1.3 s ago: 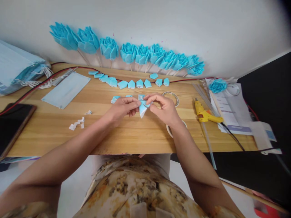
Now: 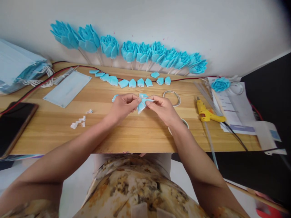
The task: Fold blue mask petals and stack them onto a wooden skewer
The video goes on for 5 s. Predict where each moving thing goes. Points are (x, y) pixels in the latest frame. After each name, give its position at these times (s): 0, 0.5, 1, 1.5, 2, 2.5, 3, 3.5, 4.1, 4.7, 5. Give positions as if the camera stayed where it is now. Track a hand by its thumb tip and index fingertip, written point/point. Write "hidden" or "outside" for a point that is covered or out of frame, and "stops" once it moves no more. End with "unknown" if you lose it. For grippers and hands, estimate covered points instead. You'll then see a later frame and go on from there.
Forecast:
blue and white mask petal piece: (143, 104) (143, 104) (145, 101) (145, 100) (145, 101) (144, 101) (144, 102) (140, 96) (140, 94) (142, 95) (142, 95)
left hand: (144, 100)/(138, 105) (142, 100)/(139, 106) (145, 102)/(140, 105) (143, 102)/(139, 105) (144, 103)/(137, 106) (144, 102)/(137, 106) (146, 102)/(141, 103) (140, 95)/(134, 100) (141, 95)/(136, 99) (142, 97)/(137, 101) (142, 98)/(137, 101)
right hand: (144, 102)/(143, 105) (142, 105)/(145, 107) (145, 103)/(148, 105) (146, 102)/(146, 104) (145, 103)/(146, 106) (144, 103)/(144, 106) (144, 105)/(145, 107) (149, 100)/(147, 89) (144, 101)/(140, 102) (143, 103)/(146, 102) (143, 103)/(143, 95)

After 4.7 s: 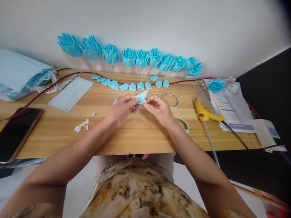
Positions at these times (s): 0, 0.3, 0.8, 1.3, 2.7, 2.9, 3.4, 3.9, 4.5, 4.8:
blue and white mask petal piece: (142, 97) (143, 98) (144, 98) (141, 99) (143, 106) (143, 106) (144, 105) (140, 103) stops
left hand: (142, 99)/(138, 103) (143, 100)/(138, 103) (144, 103)/(140, 105) (141, 103)/(138, 106) (145, 108)/(140, 111) (148, 108)/(140, 112) (146, 107)/(140, 111) (142, 103)/(138, 107) (141, 100)/(137, 107) (144, 98)/(138, 107)
right hand: (143, 105)/(146, 104) (143, 105)/(143, 97) (144, 105)/(144, 102) (144, 106)/(143, 104) (145, 103)/(144, 101) (145, 104)/(145, 105) (145, 103)/(146, 103) (147, 103)/(139, 104) (148, 106)/(140, 94) (149, 106)/(140, 92)

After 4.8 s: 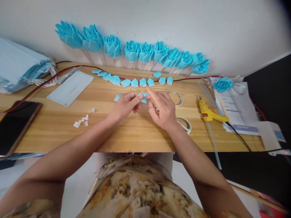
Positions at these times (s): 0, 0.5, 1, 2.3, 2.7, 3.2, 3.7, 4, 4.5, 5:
left hand: (147, 95)/(140, 104) (145, 100)/(141, 102) (148, 100)/(142, 104) (146, 104)/(142, 105) (148, 102)/(145, 100) (145, 102)/(142, 102) (148, 105)/(145, 104) (147, 101)/(144, 103) (143, 100)/(138, 104) (146, 99)/(140, 103)
right hand: (152, 104)/(144, 88) (155, 97)/(152, 82) (149, 100)/(150, 104) (149, 103)/(149, 104) (150, 100)/(151, 102) (152, 98)/(147, 96) (149, 103)/(146, 94) (150, 103)/(147, 92) (170, 95)/(165, 92) (163, 112)/(159, 110)

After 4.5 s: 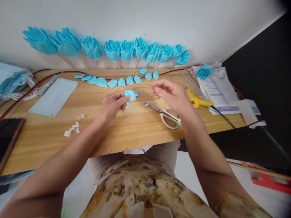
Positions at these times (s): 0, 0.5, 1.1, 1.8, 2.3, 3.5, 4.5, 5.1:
blue and white mask petal piece: (130, 96) (131, 95) (131, 95) (134, 98) (133, 98) (134, 97) (139, 99) (138, 100)
small white piece of tape: (147, 105) (147, 105) (147, 103) (149, 100) (138, 101) (135, 101) hidden hidden
left hand: (130, 98)/(127, 102) (133, 97)/(128, 102) (134, 94)/(129, 102) (137, 98)/(132, 105) (137, 98)/(130, 106) (136, 97)/(134, 104) (139, 100)/(137, 98) (138, 103)/(134, 106)
right hand: (154, 89)/(150, 87) (152, 107)/(149, 105) (149, 103)/(149, 105) (153, 100)/(150, 102) (144, 104)/(139, 105) (140, 102)/(137, 104) (142, 101)/(140, 88) (141, 102)/(139, 91)

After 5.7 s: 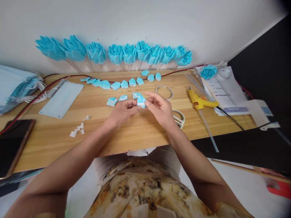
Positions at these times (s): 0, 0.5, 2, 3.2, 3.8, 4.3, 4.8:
blue and white mask petal piece: (141, 102) (138, 97) (143, 101) (145, 106) (141, 114) (140, 109) (139, 107)
left hand: (145, 108)/(136, 110) (141, 104)/(134, 108) (144, 109)/(141, 108) (144, 111)/(141, 113) (137, 102)/(137, 105) (138, 105)/(136, 109) (139, 102)/(136, 107)
right hand: (147, 101)/(145, 92) (160, 107)/(157, 107) (146, 104)/(143, 93) (146, 100)/(142, 92) (142, 110)/(138, 101) (160, 96)/(156, 93) (158, 106)/(156, 107)

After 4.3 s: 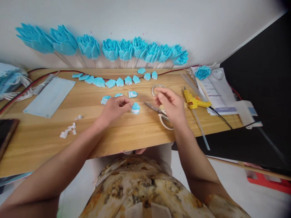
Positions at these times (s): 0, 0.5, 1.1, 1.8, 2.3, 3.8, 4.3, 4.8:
blue and white mask petal piece: (135, 108) (135, 107) (136, 108) (135, 108) (136, 109) (137, 113) stops
right hand: (156, 96)/(152, 92) (154, 106)/(152, 107) (154, 104)/(151, 104) (151, 105)/(151, 107) (156, 101)/(154, 102) (146, 111)/(141, 113) stops

